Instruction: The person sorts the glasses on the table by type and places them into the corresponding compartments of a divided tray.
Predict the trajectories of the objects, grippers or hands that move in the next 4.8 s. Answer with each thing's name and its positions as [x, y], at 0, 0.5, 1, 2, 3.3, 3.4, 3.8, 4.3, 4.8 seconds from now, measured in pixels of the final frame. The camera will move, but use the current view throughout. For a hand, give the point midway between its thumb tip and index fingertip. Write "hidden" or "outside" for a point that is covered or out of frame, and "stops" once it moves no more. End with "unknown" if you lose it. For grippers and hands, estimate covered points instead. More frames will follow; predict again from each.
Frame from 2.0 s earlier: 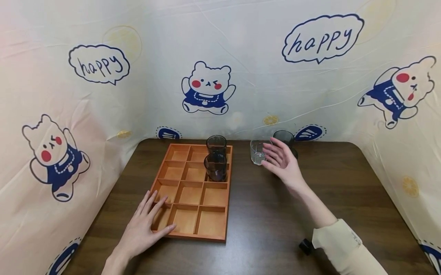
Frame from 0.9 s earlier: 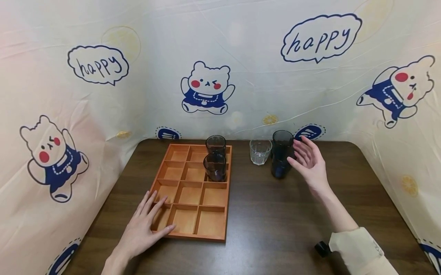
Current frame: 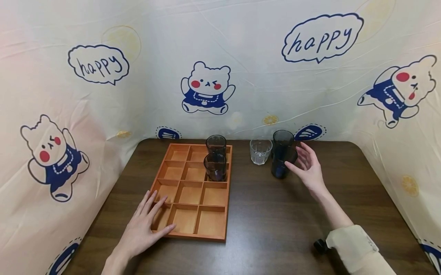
dark tinted glass tumbler: [283, 163] [283, 163] [283, 162] [279, 165] [260, 173] [259, 174] [252, 176] [243, 179] [242, 180]
right hand: [288, 153] [284, 157] [280, 158] [274, 161] [255, 169] [254, 170] [247, 172] [238, 175] [237, 175]

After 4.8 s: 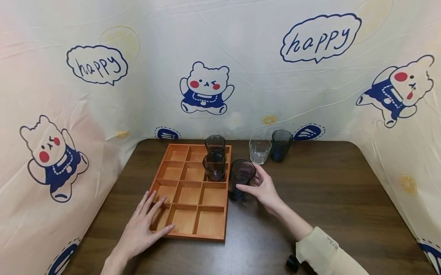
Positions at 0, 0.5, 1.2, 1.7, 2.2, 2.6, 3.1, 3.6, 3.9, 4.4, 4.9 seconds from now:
dark tinted glass tumbler: [240, 180] [240, 178] [224, 181] [218, 187] [215, 188] stops
right hand: [236, 175] [235, 174] [218, 177] [212, 185] [208, 188] [207, 189] [206, 189] [212, 185] [220, 180] [241, 171] [259, 163]

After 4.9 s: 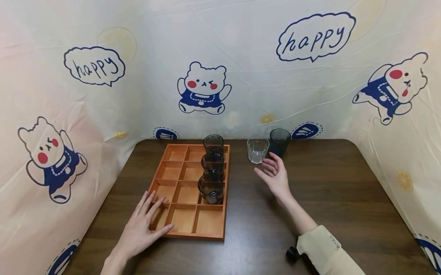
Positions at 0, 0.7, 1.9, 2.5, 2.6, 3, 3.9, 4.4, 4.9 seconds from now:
dark tinted glass tumbler: [278, 144] [278, 144] [278, 144] [278, 144] [279, 143] [278, 143] [278, 146] [277, 150] [272, 158]
right hand: [257, 162] [272, 157] [281, 149] [277, 145] [276, 144] [273, 141] [272, 144] [272, 148] [267, 155]

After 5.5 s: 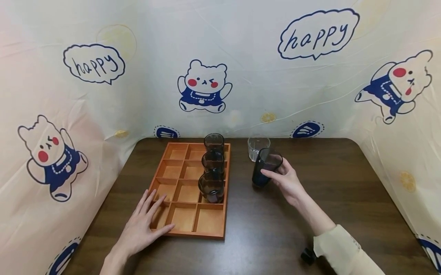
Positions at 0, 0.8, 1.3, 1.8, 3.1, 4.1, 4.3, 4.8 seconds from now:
dark tinted glass tumbler: [266, 167] [257, 179] [249, 187] [239, 194] [220, 206] [213, 213] stops
right hand: [261, 164] [252, 176] [243, 184] [232, 190] [213, 204] [203, 214] stops

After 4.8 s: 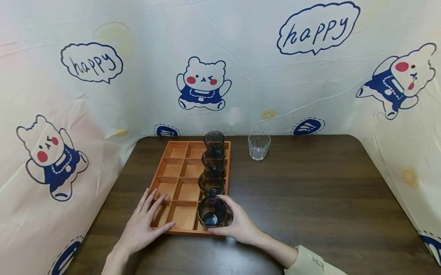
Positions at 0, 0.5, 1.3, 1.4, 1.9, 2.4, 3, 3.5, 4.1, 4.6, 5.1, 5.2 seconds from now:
right hand: [203, 214] [200, 214] [206, 211] [209, 210] [233, 187] [251, 171] [261, 158] [263, 150] [259, 146] [256, 144] stops

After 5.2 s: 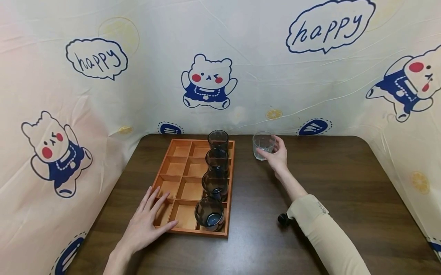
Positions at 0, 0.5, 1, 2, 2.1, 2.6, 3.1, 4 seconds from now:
clear faceted glass: [264, 146] [264, 145] [259, 147] [245, 146] [242, 145] [234, 143] [222, 141] [205, 133]
right hand: [259, 142] [259, 141] [253, 141] [241, 137] [240, 136] [233, 134] [220, 131] [200, 125]

